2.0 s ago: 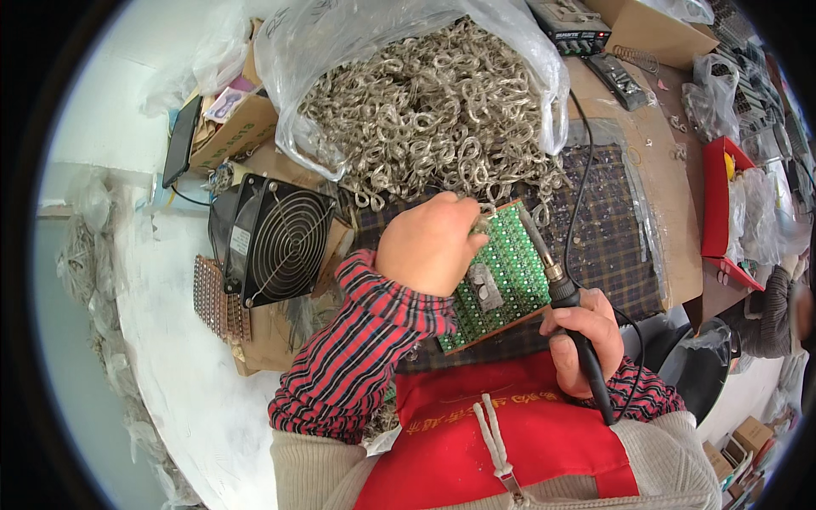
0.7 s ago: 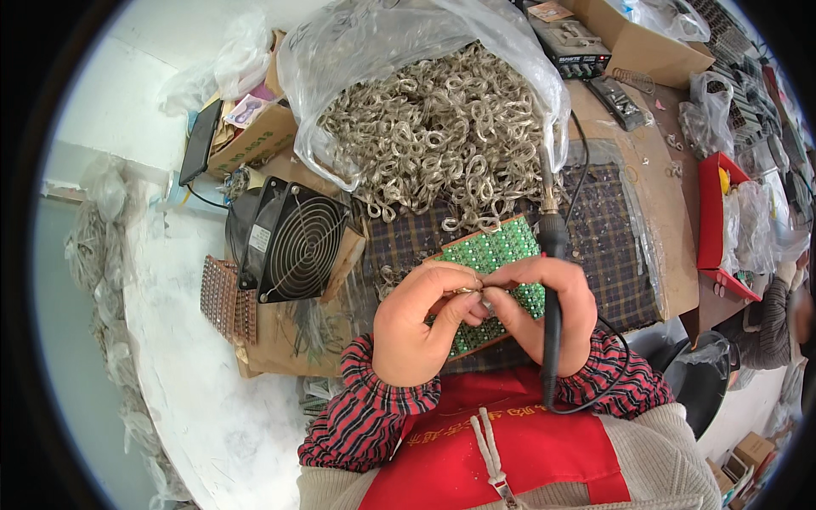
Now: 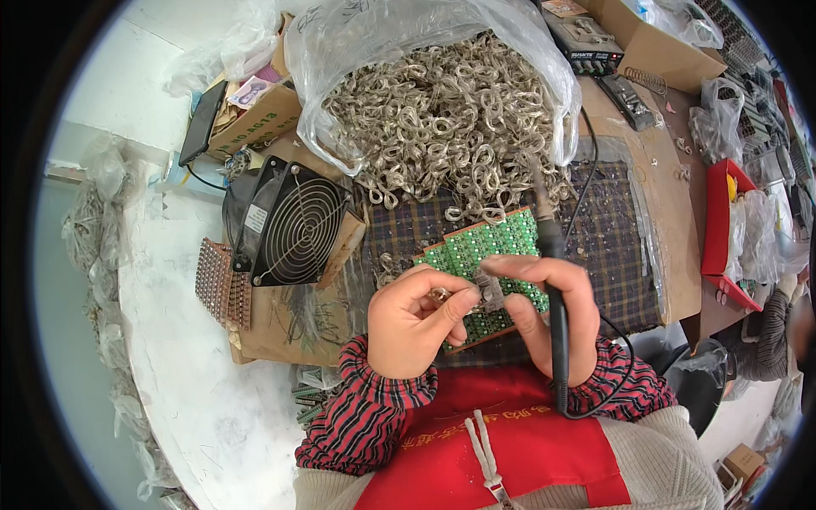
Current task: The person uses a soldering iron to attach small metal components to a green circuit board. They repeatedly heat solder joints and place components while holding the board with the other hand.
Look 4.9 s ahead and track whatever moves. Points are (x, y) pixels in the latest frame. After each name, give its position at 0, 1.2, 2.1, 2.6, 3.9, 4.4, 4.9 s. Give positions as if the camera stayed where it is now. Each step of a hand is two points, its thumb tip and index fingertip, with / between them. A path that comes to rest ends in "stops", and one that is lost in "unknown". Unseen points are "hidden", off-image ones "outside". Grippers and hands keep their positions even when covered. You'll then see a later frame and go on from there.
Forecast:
black-handled soldering iron: (552, 255) (524, 321) (506, 375) (501, 374) (573, 284) (557, 210) (561, 239)
small coiled silver wire: (440, 296) (412, 342) (415, 350) (415, 351) (408, 343) hidden hidden
small coiled silver wire: hidden hidden hidden hidden (440, 201) (479, 232) (461, 281)
left hand: (471, 294)/(470, 293) (433, 343)/(429, 341) (431, 342)/(426, 340) (433, 343)/(426, 342) (430, 208)/(424, 208) (480, 241)/(475, 227) (481, 277)/(477, 276)
right hand: (509, 297)/(520, 268) (503, 397)/(498, 321) (492, 386)/(488, 371) (489, 382)/(484, 369) (546, 317)/(550, 283) (495, 241)/(519, 203) (506, 273)/(527, 256)

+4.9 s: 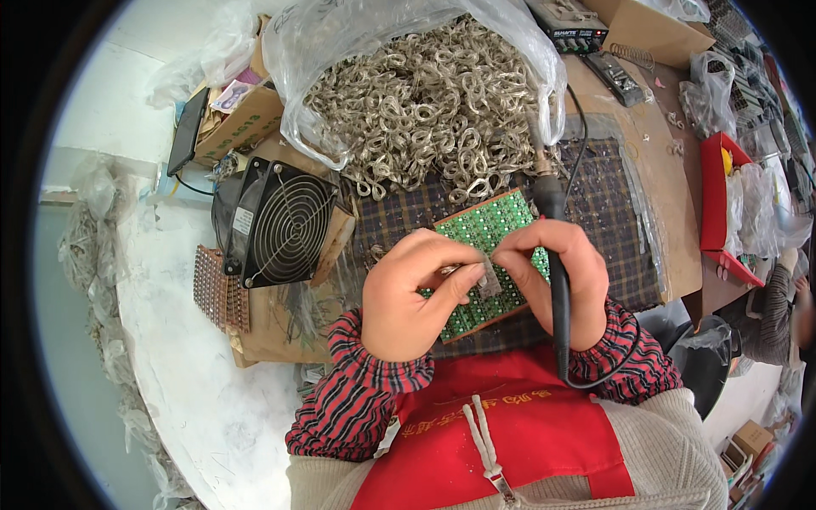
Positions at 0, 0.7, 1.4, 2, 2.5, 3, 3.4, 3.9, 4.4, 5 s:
black-handled soldering iron: (552, 219) (554, 245) (549, 251) (511, 366) (507, 368) (509, 368) (509, 366) (506, 365) stops
small coiled silver wire: (453, 269) (439, 287) (441, 292) (410, 353) (412, 351) (412, 351) (412, 352) (414, 351) stops
left hand: (473, 263)/(469, 262) (465, 280)/(453, 286) (467, 280)/(457, 286) (432, 343)/(427, 340) (434, 337)/(427, 334) unknown
right hand: (498, 258)/(517, 239) (506, 279)/(524, 257) (506, 285)/(517, 264) (499, 377)/(492, 362) (496, 375)/(489, 364) stops

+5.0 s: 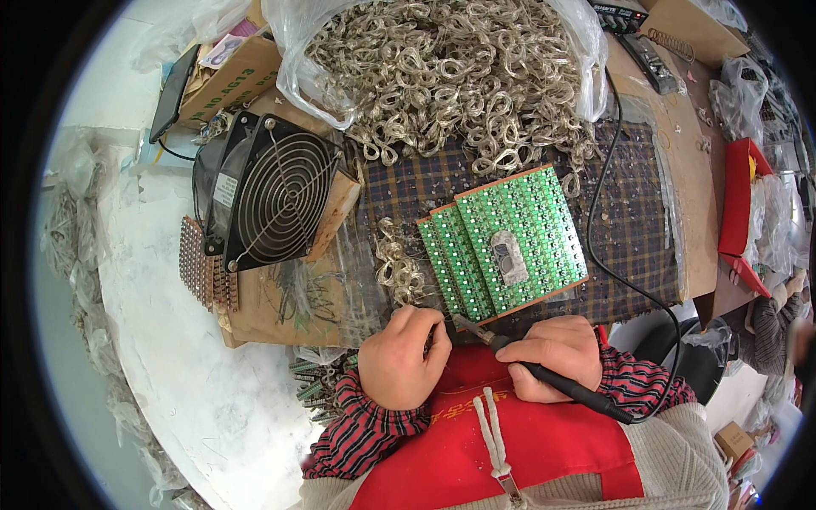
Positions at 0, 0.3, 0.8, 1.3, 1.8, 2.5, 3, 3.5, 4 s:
black-handled soldering iron: (520, 358) (526, 358) (569, 311) (602, 263) (607, 170) (577, 206) (559, 230) (553, 237) (595, 239)
small coiled silver wire: hidden hidden hidden hidden (524, 195) (506, 275) (474, 270) (467, 267) (471, 256)
left hand: (442, 328)/(437, 322) (442, 329)/(437, 323) (431, 293)/(425, 282) (458, 145)/(451, 138) (500, 204)/(504, 210) (498, 273)/(501, 242) (481, 268)/(481, 258) (493, 260)/(486, 259) (483, 262)/(470, 261)
right hand: (510, 364)/(505, 353) (514, 364)/(510, 353) (547, 345)/(553, 314) (570, 301)/(584, 257) (533, 211)/(573, 159) (515, 250)/(545, 211) (525, 254)/(536, 235) (519, 258)/(530, 225) (543, 269)/(567, 242)

